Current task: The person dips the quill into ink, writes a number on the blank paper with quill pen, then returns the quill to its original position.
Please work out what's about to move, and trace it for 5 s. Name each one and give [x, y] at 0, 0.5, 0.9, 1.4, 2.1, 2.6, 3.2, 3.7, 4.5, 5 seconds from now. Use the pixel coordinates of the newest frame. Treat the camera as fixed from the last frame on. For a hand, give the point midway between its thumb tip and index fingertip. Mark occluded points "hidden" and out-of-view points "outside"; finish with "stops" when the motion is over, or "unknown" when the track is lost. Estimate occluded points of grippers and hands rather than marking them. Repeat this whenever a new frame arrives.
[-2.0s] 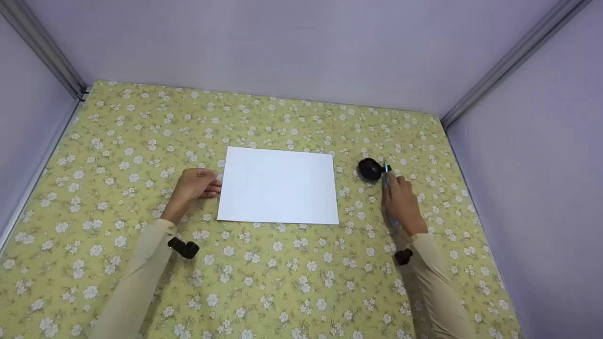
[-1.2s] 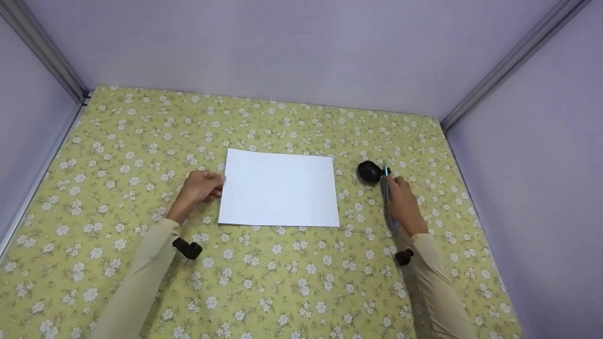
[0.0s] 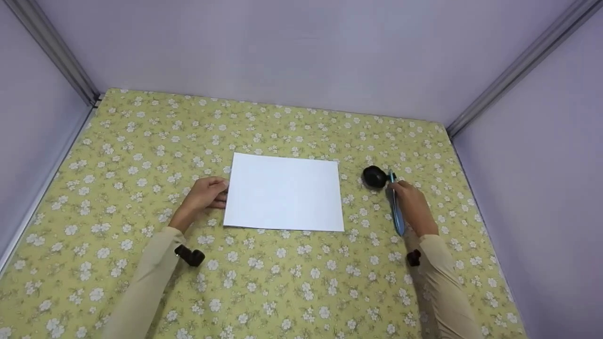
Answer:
blue feather quill pen: [394, 202] [393, 204] [391, 205] [391, 196] [389, 182] [397, 173] [403, 167] [406, 162] stops
right hand: [390, 188] [389, 188] [391, 189] [396, 186] [393, 181] [392, 177] [391, 172] [389, 169] stops

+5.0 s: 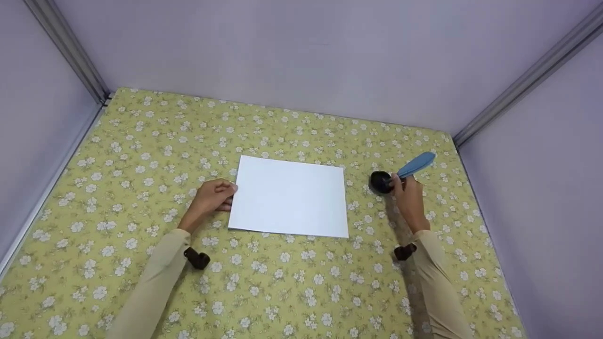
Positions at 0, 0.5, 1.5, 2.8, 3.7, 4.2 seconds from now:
blue feather quill pen: [412, 168] [413, 168] [407, 167] [393, 164] [384, 162] [375, 163]
right hand: [391, 178] [393, 174] [386, 172] [370, 171] [361, 170] [353, 171]

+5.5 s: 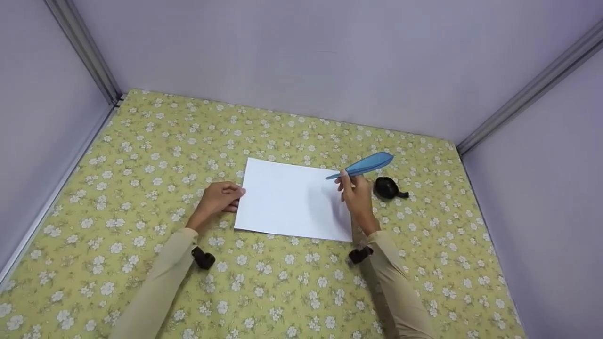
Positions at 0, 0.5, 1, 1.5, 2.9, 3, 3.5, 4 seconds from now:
blue feather quill pen: [361, 167] [359, 166] [354, 165] [347, 168] [331, 161] [330, 160] [327, 158] [325, 158]
right hand: [340, 172] [337, 172] [332, 170] [326, 173] [312, 166] [313, 166] [309, 163] [308, 163]

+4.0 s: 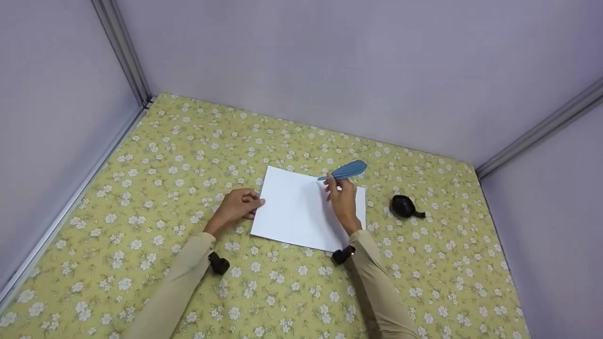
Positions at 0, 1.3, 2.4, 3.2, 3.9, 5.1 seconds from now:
blue feather quill pen: [344, 171] [338, 171] [337, 173] [336, 177] [336, 182] [336, 189]
right hand: [327, 176] [322, 178] [321, 182] [319, 187] [319, 192] [320, 200]

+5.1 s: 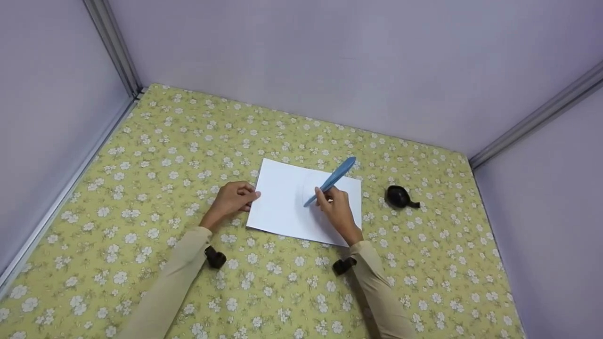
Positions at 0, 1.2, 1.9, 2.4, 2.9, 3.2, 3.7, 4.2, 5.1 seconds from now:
blue feather quill pen: [332, 180] [332, 182] [334, 183] [334, 184] [338, 184] [339, 184] [340, 184] stops
right hand: [316, 191] [319, 195] [322, 197] [322, 197] [328, 198] [329, 198] [331, 197] [331, 195] [332, 192]

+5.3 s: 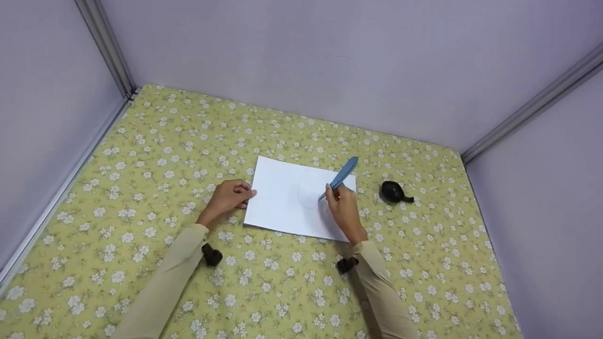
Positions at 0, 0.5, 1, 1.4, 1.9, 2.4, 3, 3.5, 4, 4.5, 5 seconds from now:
blue feather quill pen: [339, 178] [340, 177] [339, 175] [338, 173] [336, 173] [334, 172] [333, 172] [330, 171] [327, 170] stops
right hand: [327, 187] [327, 186] [326, 184] [325, 183] [323, 182] [322, 181] [320, 180] [317, 180] [314, 179] stops

